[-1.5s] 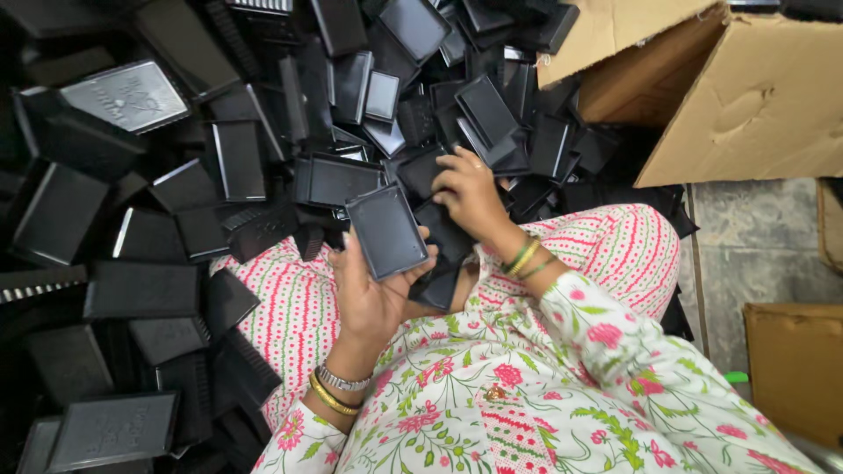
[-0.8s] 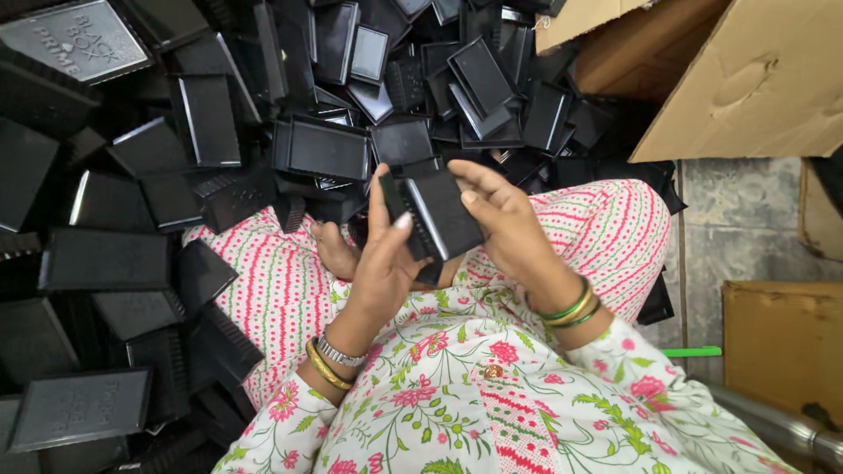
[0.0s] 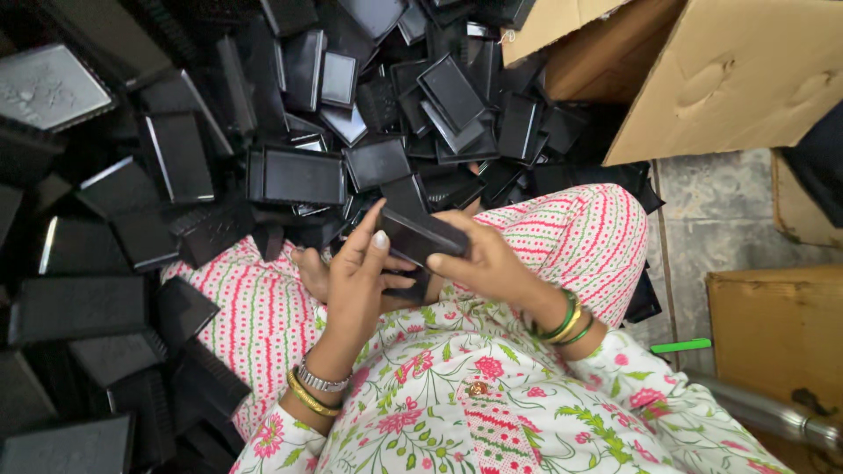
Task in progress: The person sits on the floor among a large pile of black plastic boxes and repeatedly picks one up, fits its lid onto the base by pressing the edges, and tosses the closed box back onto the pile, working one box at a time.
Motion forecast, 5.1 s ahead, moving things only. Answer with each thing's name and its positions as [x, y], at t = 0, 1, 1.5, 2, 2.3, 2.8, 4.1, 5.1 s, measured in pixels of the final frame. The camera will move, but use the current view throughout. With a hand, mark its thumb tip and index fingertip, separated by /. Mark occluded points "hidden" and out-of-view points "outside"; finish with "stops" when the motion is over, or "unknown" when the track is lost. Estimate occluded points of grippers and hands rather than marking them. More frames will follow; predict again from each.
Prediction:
black plastic box base: [452, 92] [432, 104] [363, 242] [388, 232] [399, 241] hidden hidden hidden
black ribbed box lid: hidden hidden [441, 110] [392, 223] [404, 235] hidden hidden hidden
black plastic box base: hidden hidden hidden hidden hidden hidden [388, 235] [478, 115]
black ribbed box lid: hidden hidden hidden hidden hidden hidden [409, 219] [483, 108]
left hand: [387, 239]/[387, 211] [369, 233]/[367, 206] [323, 229]/[330, 193] [400, 240]/[364, 187] [373, 226]/[375, 205] [354, 228]/[362, 205] [394, 236]/[365, 187] [380, 239]/[383, 209]
right hand: [430, 268]/[420, 228] [412, 164]/[423, 149] [431, 132]/[457, 105] [411, 259]/[399, 205] [425, 246]/[407, 229] [476, 78]/[480, 71] [427, 245]/[412, 201] [502, 132]/[513, 139]

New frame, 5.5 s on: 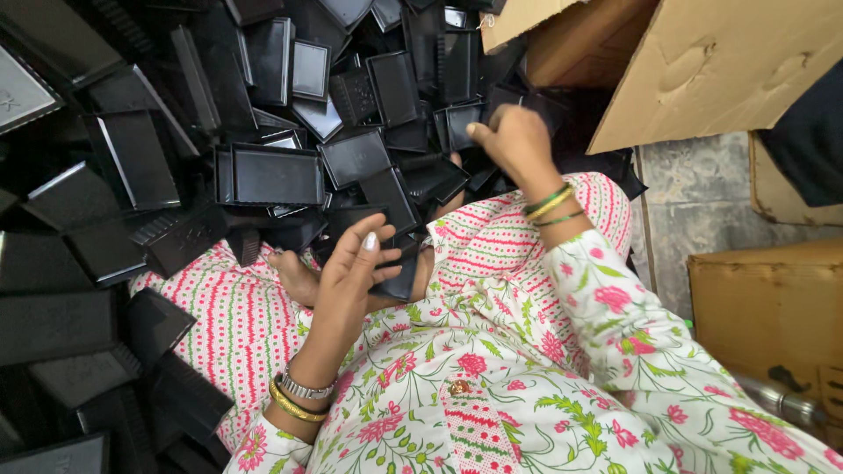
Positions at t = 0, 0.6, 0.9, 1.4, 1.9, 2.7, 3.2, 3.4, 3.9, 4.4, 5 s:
black plastic box half: [460, 128] [401, 232] [351, 225] [351, 225] [351, 225] [351, 225] [351, 225] [351, 225] [351, 225] hidden hidden
black plastic box base: hidden [461, 128] [448, 140] [448, 147] [382, 244] [403, 255] hidden hidden hidden hidden hidden
black ribbed box lid: hidden hidden hidden hidden [414, 212] [412, 244] hidden hidden hidden hidden hidden
black plastic box base: hidden hidden hidden hidden [452, 128] [452, 128] [452, 128] [442, 127] [421, 126] [366, 251] [366, 247]
black ribbed box lid: hidden hidden hidden hidden hidden hidden hidden hidden hidden [442, 276] [392, 240]
left hand: [369, 241]/[381, 219] [379, 243]/[375, 240] [382, 241]/[392, 221] [378, 240]/[376, 215] [390, 245]/[360, 191] [376, 237]/[382, 214] [360, 229]/[371, 211] [371, 236]/[380, 221] [361, 235]/[367, 216] [328, 227]/[360, 205] [348, 232]/[350, 195]
right hand: [469, 131]/[494, 132] [416, 276]/[394, 202] [472, 152]/[449, 109] [432, 176]/[448, 112] [416, 222]/[405, 188] [418, 254]/[402, 234] [486, 88]/[487, 73] [453, 151]/[452, 120] [454, 140]/[447, 126] [436, 279]/[397, 236] [412, 269]/[407, 225]

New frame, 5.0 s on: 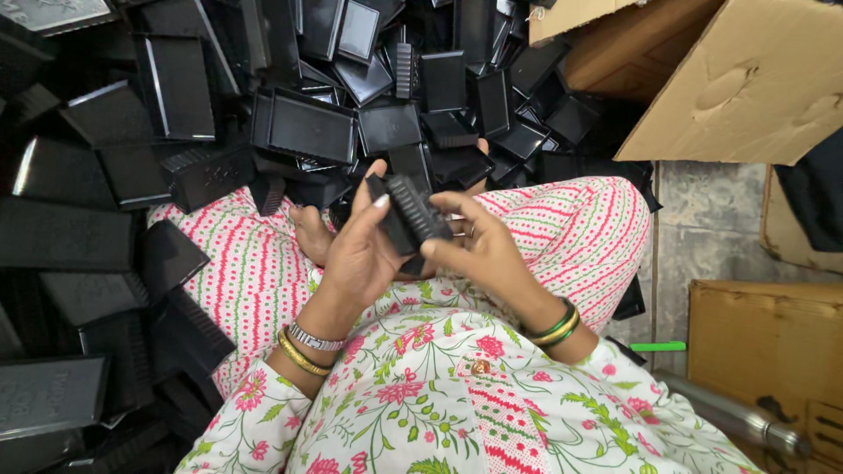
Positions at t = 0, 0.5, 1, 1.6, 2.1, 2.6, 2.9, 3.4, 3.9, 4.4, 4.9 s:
black plastic box base: [393, 217] [408, 216] [441, 208] hidden hidden hidden hidden hidden hidden hidden hidden
black ribbed box lid: [419, 215] [416, 209] [445, 203] hidden hidden hidden hidden hidden hidden hidden hidden
long black plastic tray: [312, 128] [312, 128] [312, 128] [302, 124] [361, 184] [359, 196] [387, 208] hidden hidden hidden hidden
black ribbed box lid: hidden hidden hidden hidden hidden hidden hidden [414, 150] [415, 157] [438, 149] [407, 173]
black plastic box half: hidden hidden hidden hidden hidden hidden [266, 33] [266, 33] [282, 40] [308, 74] hidden
black plastic box base: hidden hidden hidden hidden hidden hidden hidden [384, 202] [384, 202] [384, 202] [378, 176]
left hand: [377, 199]/[382, 163] [413, 220]/[390, 167] [405, 202]/[401, 172] [340, 193]/[337, 174] [321, 186]/[328, 157] [343, 183]/[340, 156] [365, 205]/[340, 173] [188, 116]/[143, 74] [295, 68]/[236, 11] [330, 114]/[284, 22] [389, 188]/[359, 126]
right hand: [434, 247]/[435, 203] [445, 239]/[430, 194] [478, 209]/[465, 201] [339, 159]/[334, 129] [365, 170]/[351, 157] [398, 175]/[373, 177] [420, 170]/[414, 180] [440, 152]/[448, 122] [412, 201]/[431, 155] [427, 192]/[447, 151] [425, 200]/[415, 154]

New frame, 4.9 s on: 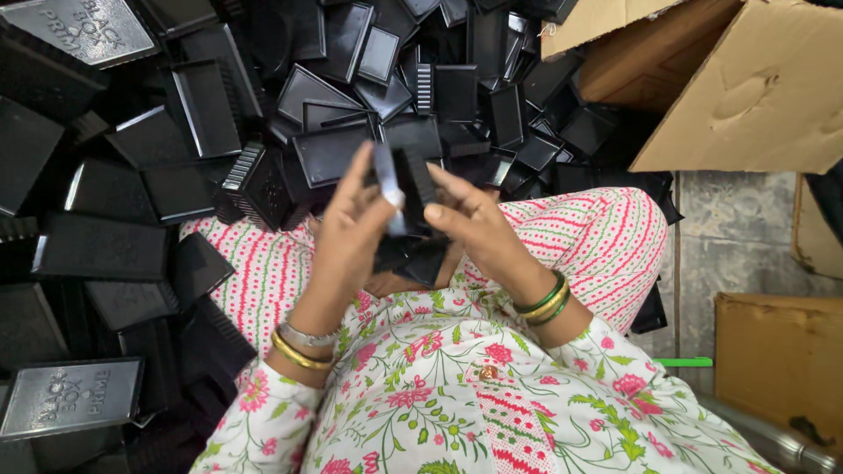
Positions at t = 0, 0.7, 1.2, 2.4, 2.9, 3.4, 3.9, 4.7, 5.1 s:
black ribbed box lid: [415, 184] [431, 218] outside hidden hidden hidden hidden hidden hidden
black plastic box base: [389, 187] [424, 226] [644, 0] hidden hidden hidden hidden hidden hidden
black plastic box base: hidden hidden hidden [331, 223] [373, 227] [395, 229] [399, 220] hidden hidden
black ribbed box lid: hidden hidden hidden [371, 178] [393, 219] [402, 215] [401, 213] hidden hidden
left hand: [397, 198]/[370, 140] [436, 238]/[402, 169] [383, 206]/[383, 185] [301, 206]/[295, 172] [369, 215]/[355, 177] [398, 227]/[373, 177] [406, 227]/[380, 176] [360, 200]/[366, 177] [364, 208]/[375, 191]
right hand: [432, 210]/[424, 165] [437, 260]/[433, 198] [653, 60]/[630, 40] [389, 174]/[395, 167] [405, 230]/[394, 205] [424, 228]/[407, 189] [412, 247]/[402, 196] [487, 51]/[492, 24] [353, 64]/[380, 18]

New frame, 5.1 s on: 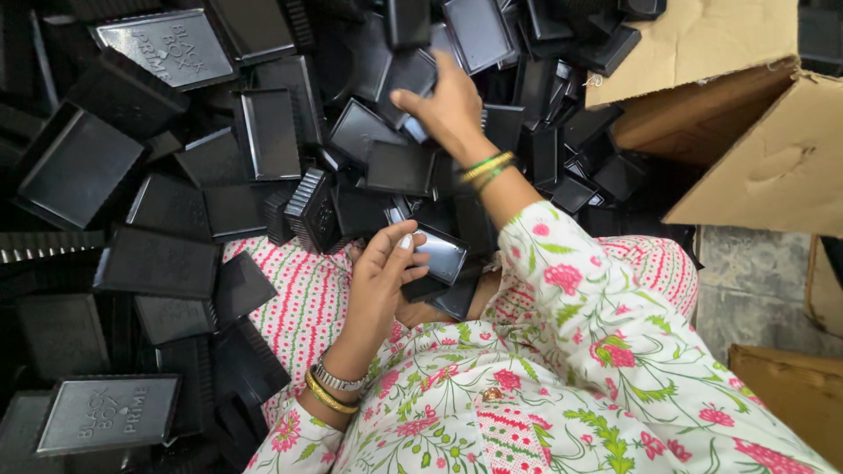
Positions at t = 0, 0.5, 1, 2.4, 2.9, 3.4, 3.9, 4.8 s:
black plastic box base: [408, 84] [438, 180] [367, 252] [750, 68] hidden hidden hidden hidden
black ribbed box lid: [399, 169] [399, 169] [417, 182] [746, 64] hidden hidden hidden hidden
black plastic box base: hidden hidden hidden [484, 132] [469, 117] [415, 259] [383, 246] [407, 251]
left hand: [403, 243]/[413, 226] [392, 236]/[411, 212] [317, 238]/[336, 199] [396, 239]/[410, 217] [406, 245]/[416, 229] [376, 235]/[389, 226] [347, 239]/[365, 205] [393, 240]/[381, 202]
right hand: [401, 101]/[431, 59] [472, 202]/[464, 180] [425, 202]/[444, 152] [724, 114]/[710, 97] [454, 146]/[493, 121] [411, 260]/[414, 238] [450, 143]/[468, 141] [484, 215]/[497, 179]

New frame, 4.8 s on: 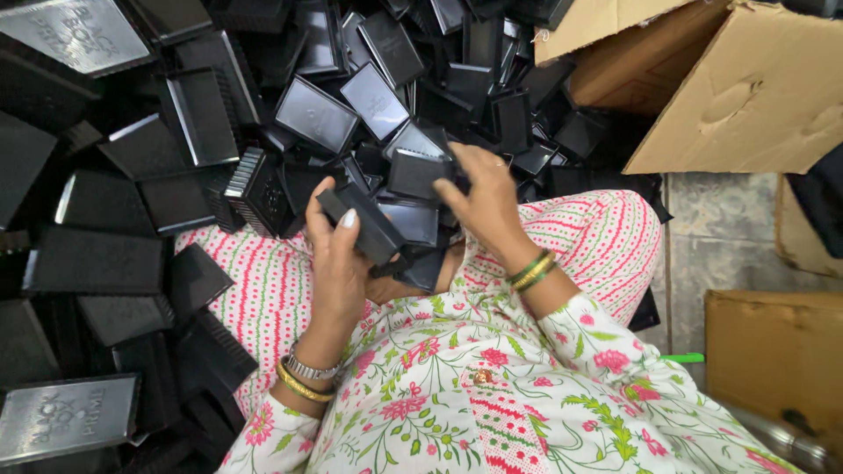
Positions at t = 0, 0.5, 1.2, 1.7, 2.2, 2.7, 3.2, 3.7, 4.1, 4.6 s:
black plastic box base: [361, 222] [364, 221] [367, 220] [381, 228] [412, 228] hidden hidden hidden hidden hidden
black ribbed box lid: [420, 175] [422, 173] [417, 172] [404, 212] [418, 223] hidden hidden hidden hidden hidden
black plastic box base: hidden hidden hidden [424, 149] [424, 149] [424, 149] [372, 221] [374, 238] [384, 225] [409, 249]
black ribbed box lid: hidden hidden hidden hidden hidden hidden [461, 98] [453, 107] [457, 115] [419, 236]
left hand: [347, 213]/[333, 177] [368, 221]/[332, 180] [365, 219]/[335, 180] [390, 229]/[360, 179] [381, 217]/[386, 190] [376, 219]/[376, 196] [354, 217]/[355, 197] [332, 211]/[361, 190] [367, 218]/[360, 189] [415, 245]/[393, 194]
right hand: [444, 184]/[453, 145] [437, 186]/[448, 149] [412, 205]/[431, 152] [425, 230]/[407, 199] [441, 234]/[429, 222] [460, 132]/[476, 115] [390, 253]/[395, 227] [459, 119]/[466, 114] [475, 137]/[483, 121] [423, 285]/[430, 234]

